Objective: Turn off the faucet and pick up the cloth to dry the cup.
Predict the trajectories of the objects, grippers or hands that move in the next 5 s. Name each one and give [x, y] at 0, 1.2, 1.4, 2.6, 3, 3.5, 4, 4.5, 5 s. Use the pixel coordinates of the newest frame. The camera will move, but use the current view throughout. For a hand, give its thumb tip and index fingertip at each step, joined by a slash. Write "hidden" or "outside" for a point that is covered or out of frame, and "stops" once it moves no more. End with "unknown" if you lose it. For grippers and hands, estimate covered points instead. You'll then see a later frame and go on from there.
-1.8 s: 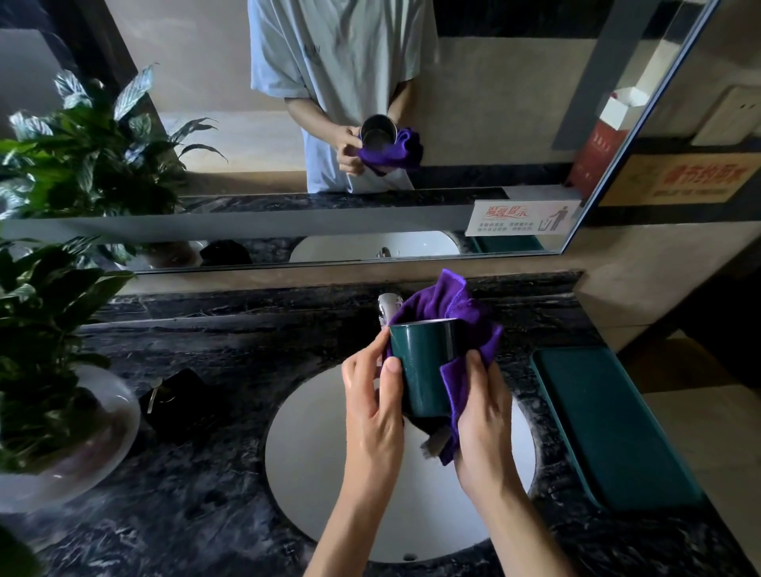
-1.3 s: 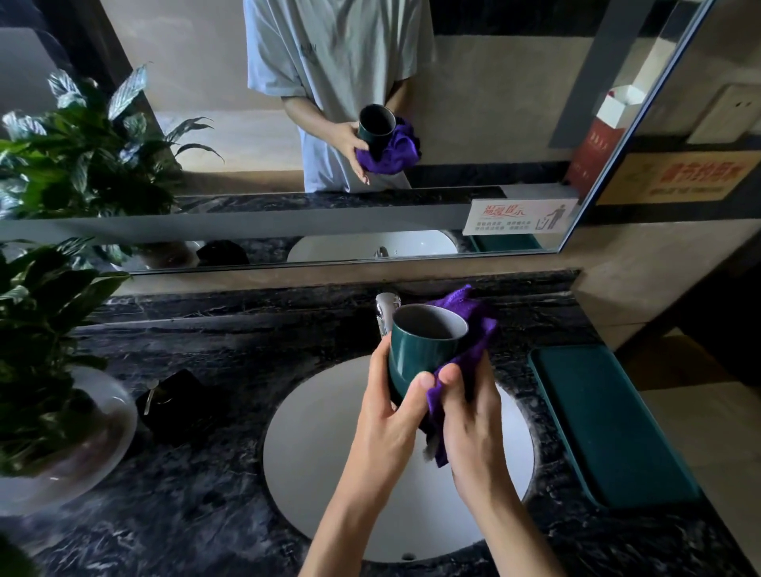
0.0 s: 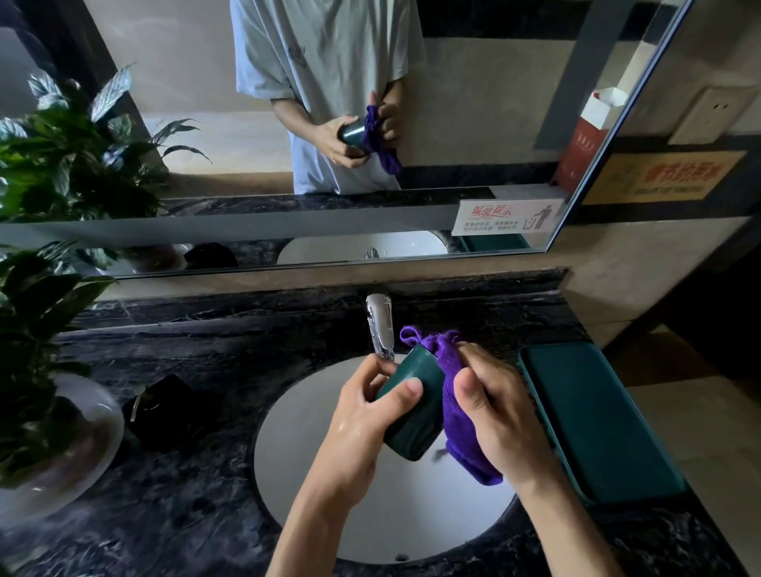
dark green cup: [415, 404] [404, 388] [403, 391] [400, 388] [403, 388] [407, 379] [408, 379] [417, 386] [415, 379]
purple cloth: [458, 404] [443, 446] [430, 450] [426, 447] [442, 437] [442, 430] [450, 432] stops
left hand: [424, 384]/[408, 390] [404, 368]/[400, 349] [377, 363]/[397, 366] [377, 364]/[391, 373] [404, 373]/[407, 358] [395, 361]/[403, 353] [404, 371]/[406, 352] [412, 374]/[420, 361] [414, 374]/[416, 359]
right hand: [458, 359]/[440, 385] [426, 372]/[435, 413] [421, 370]/[446, 415] [412, 370]/[439, 419] [435, 344]/[451, 391] [440, 334]/[452, 388] [440, 335]/[453, 384] [443, 344]/[463, 391] [445, 340]/[455, 388]

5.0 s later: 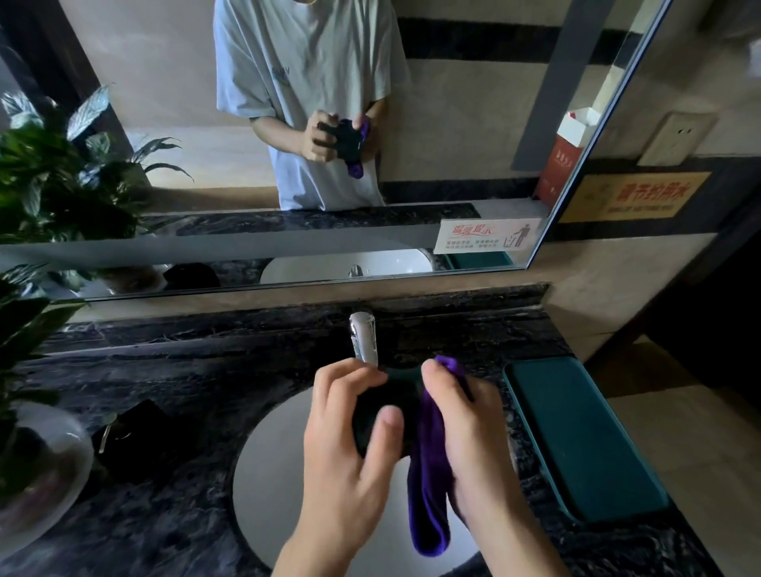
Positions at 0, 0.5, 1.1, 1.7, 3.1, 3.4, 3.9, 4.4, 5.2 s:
dark green cup: [392, 407] [398, 394] [383, 394] [385, 392] [422, 414] [392, 406] [431, 394] [426, 409] [422, 405]
purple cloth: [430, 462] [438, 454] [416, 459] [409, 442] [424, 410] [432, 390] [365, 377] [360, 394] [383, 424]
left hand: [392, 402]/[394, 386] [395, 391]/[399, 365] [352, 375]/[376, 376] [368, 371]/[384, 384] [431, 443]/[412, 396] [404, 416]/[391, 397] [375, 383]/[390, 354] [380, 390]/[406, 369] [428, 430]/[394, 349]
right hand: [424, 365]/[434, 414] [429, 357]/[443, 402] [413, 367]/[430, 418] [408, 375]/[430, 427] [476, 350]/[408, 371] [466, 346]/[447, 323] [446, 374]/[424, 345] [440, 379]/[429, 334] [434, 372]/[429, 332]

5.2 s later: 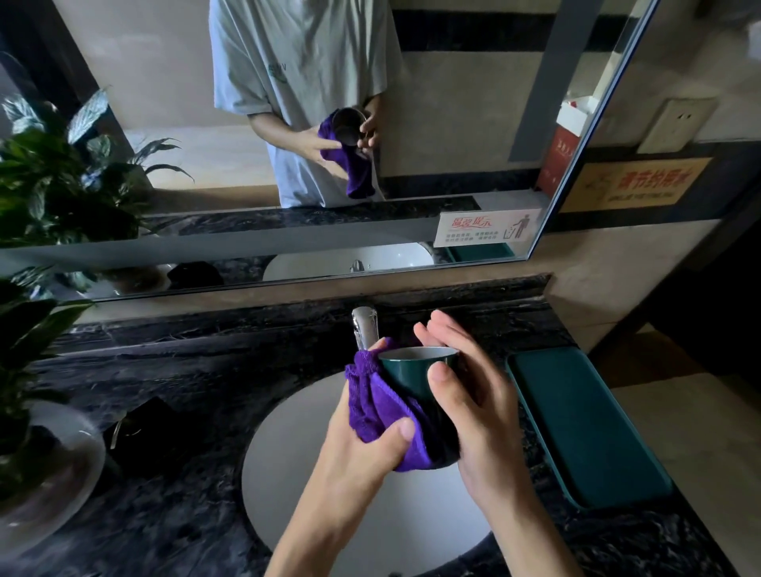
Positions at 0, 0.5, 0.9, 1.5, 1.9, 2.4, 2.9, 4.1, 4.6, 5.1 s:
dark green cup: [422, 395] [424, 420] [411, 425] [413, 426] [392, 432] [364, 423] [367, 418] [361, 404] [353, 400] [375, 416]
purple cloth: [384, 414] [372, 398] [356, 398] [369, 401] [362, 404] [426, 423] [425, 415] [426, 398] [410, 401] [420, 457]
left hand: [428, 418]/[394, 341] [396, 407]/[402, 376] [379, 406]/[382, 364] [380, 408]/[392, 391] [405, 446]/[378, 362] [376, 432]/[387, 384] [390, 425]/[366, 357] [370, 414]/[342, 383] [375, 413]/[325, 368] [401, 439]/[351, 379]
right hand: [433, 362]/[428, 323] [423, 388]/[421, 337] [421, 385]/[430, 334] [440, 388]/[421, 373] [431, 385]/[414, 344] [425, 393]/[411, 389] [416, 376]/[378, 368] [429, 367]/[410, 377] [426, 383]/[393, 385] [431, 388]/[442, 406]

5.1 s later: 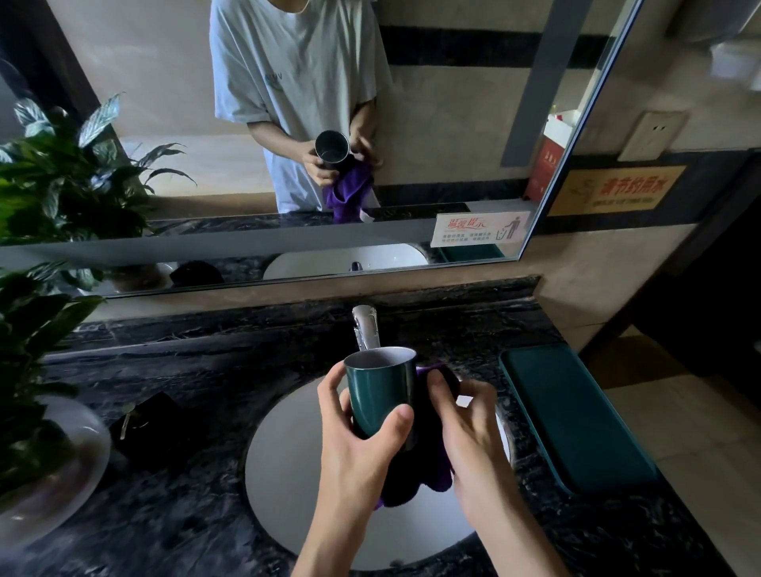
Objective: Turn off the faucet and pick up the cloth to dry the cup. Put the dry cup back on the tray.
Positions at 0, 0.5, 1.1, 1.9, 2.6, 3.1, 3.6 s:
dark green cup: [383, 394] [357, 408] [404, 490] [451, 564] [498, 528] [565, 498] [611, 411]
purple cloth: [421, 443] [431, 451] [488, 539] outside stops
left hand: [408, 414]/[360, 362] [359, 408]/[351, 385] [405, 494]/[395, 460] [468, 574]/[423, 526] [529, 563]/[474, 497] [587, 525]/[565, 456] [536, 539]/[500, 516]
right hand: [434, 370]/[443, 388] [455, 410]/[472, 367] [511, 512]/[487, 481] outside/[572, 542] [499, 560]/[492, 490] [560, 529]/[554, 471] [591, 426]/[617, 397]

